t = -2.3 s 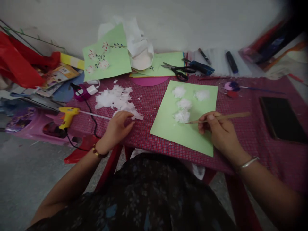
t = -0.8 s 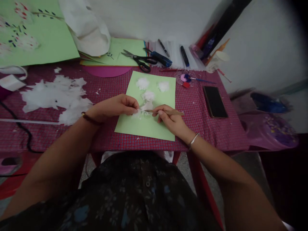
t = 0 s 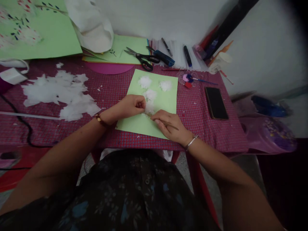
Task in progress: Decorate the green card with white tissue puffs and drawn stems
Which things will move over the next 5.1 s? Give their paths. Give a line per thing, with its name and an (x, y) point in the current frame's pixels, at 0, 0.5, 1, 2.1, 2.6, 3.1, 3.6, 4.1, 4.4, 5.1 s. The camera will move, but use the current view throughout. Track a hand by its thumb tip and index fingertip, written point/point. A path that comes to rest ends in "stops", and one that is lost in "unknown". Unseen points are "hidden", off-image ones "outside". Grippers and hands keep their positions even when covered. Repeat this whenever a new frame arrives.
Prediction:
wooden stick: (164, 122) (155, 128) (155, 129) (177, 108) (179, 108) (179, 109) (177, 107) (174, 108) (171, 106) (178, 107)
small white tissue piece: hidden hidden hidden (92, 109) (92, 111) (92, 106) (91, 105) (146, 104) (141, 104) (150, 109)
left hand: (143, 111)/(143, 110) (145, 104)/(142, 105) (147, 107)/(142, 106) (91, 117)/(91, 119) (94, 110)/(95, 110) (92, 107)/(93, 107) (92, 104)/(90, 104) (145, 102)/(146, 103) (139, 104)/(141, 102) (147, 113)/(145, 111)
right hand: (156, 121)/(151, 122) (153, 126)/(150, 126) (152, 126)/(150, 126) (169, 105)/(164, 110) (168, 105)/(163, 111) (169, 106)/(164, 112) (169, 103)/(164, 110) (165, 104)/(161, 111) (163, 102)/(159, 108) (171, 102)/(164, 108)

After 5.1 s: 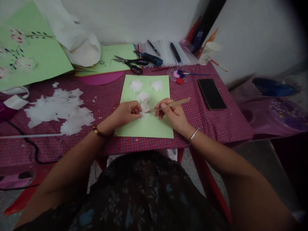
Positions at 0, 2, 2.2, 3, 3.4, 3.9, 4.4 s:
small white tissue piece: hidden hidden hidden (73, 96) (109, 110) (142, 113) (146, 111)
left hand: (142, 116)/(140, 114) (99, 124)/(98, 130) (78, 106)/(78, 109) (77, 101)/(72, 95) (108, 107)/(107, 110) (140, 116)/(137, 114) (143, 116)/(141, 117)

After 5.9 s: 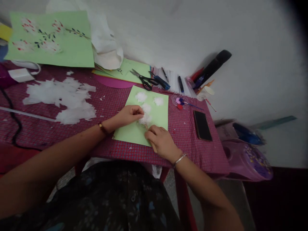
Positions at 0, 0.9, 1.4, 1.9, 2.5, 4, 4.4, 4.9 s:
wooden stick: (151, 139) (169, 123) (162, 123) (168, 122) (181, 119) (173, 110) (167, 122) (164, 120)
small white tissue piece: hidden hidden hidden hidden hidden (78, 101) (144, 114) (136, 112)
left hand: (143, 117)/(142, 117) (140, 111)/(139, 116) (142, 112)/(141, 117) (143, 116)/(141, 120) (118, 103)/(114, 103) (82, 107)/(71, 82) (143, 114)/(150, 99) (135, 114)/(141, 107)
right hand: (148, 137)/(146, 138) (165, 120)/(160, 122) (159, 120)/(153, 122) (167, 117)/(161, 122) (181, 112)/(175, 116) (171, 106)/(167, 110) (166, 116)/(163, 122) (163, 115)/(159, 120)

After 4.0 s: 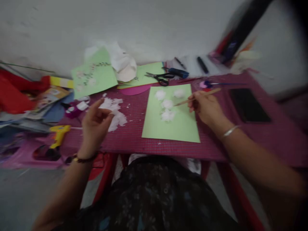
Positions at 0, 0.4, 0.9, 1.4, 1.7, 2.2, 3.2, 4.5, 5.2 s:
wooden stick: (197, 98) (193, 111) (189, 111) (194, 108) (196, 110) (191, 114) (192, 111) (196, 110) (194, 115)
small white tissue piece: (114, 113) (166, 109) (158, 110) (171, 116) (170, 116) (168, 115) hidden hidden hidden
small white tissue piece: hidden hidden hidden hidden hidden hidden hidden (139, 121) (168, 114)
left hand: (117, 116)/(107, 100) (165, 110)/(168, 94) (158, 112)/(162, 104) (167, 119)/(172, 112) (167, 119)/(173, 113) (164, 109)/(164, 106) (162, 108)/(162, 109) (139, 124)/(140, 111) (164, 119)/(171, 109)
right hand: (194, 94)/(190, 99) (190, 106)/(188, 113) (185, 105)/(183, 112) (192, 100)/(189, 108) (194, 103)/(190, 111) (186, 110)/(184, 116) (193, 105)/(189, 113) (190, 108)/(187, 112) (188, 113)/(185, 117)

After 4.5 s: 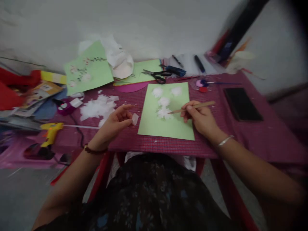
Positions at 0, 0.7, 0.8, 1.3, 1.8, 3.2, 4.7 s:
wooden stick: (192, 108) (189, 112) (188, 113) (183, 117) (179, 122) (189, 116) (194, 108)
small white tissue piece: (135, 119) (165, 112) (165, 113) (165, 113) (164, 113) hidden hidden
left hand: (134, 122)/(135, 108) (160, 116)/(167, 107) (160, 117)/(168, 108) (160, 115)/(167, 106) (158, 111)/(162, 105) (163, 113)/(163, 106) (171, 114)/(174, 113)
right hand: (185, 106)/(183, 109) (184, 111)/(181, 114) (182, 112)/(180, 115) (178, 118)/(175, 121) (175, 123)/(171, 125) (183, 116)/(181, 119) (189, 105)/(186, 111)

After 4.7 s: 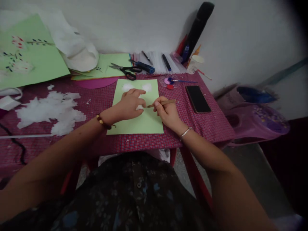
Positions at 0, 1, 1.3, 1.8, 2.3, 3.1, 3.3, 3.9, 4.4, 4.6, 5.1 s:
wooden stick: (160, 104) (161, 104) (158, 108) (150, 111) (145, 120) (156, 106) (154, 106) (156, 105) (155, 106) (157, 105) (154, 109)
small white tissue piece: hidden hidden hidden hidden hidden hidden hidden (54, 114) (121, 111) (135, 112) (137, 111)
left hand: (141, 111)/(144, 110) (133, 110)/(130, 112) (133, 116)/(130, 112) (132, 114)/(132, 110) (127, 100)/(125, 101) (114, 128)/(109, 133) (71, 135)/(67, 137) (54, 115)/(33, 94) (117, 111)/(116, 112) (131, 116)/(129, 117) (131, 114)/(132, 112)
right hand: (154, 102)/(154, 108) (154, 102)/(153, 111) (151, 107)/(150, 114) (145, 112)/(143, 117) (141, 121)/(139, 123) (150, 104)/(150, 109) (149, 105)/(149, 110) (149, 104)/(149, 109) (149, 103)/(150, 109) (150, 101)/(151, 108) (148, 108)/(148, 114)

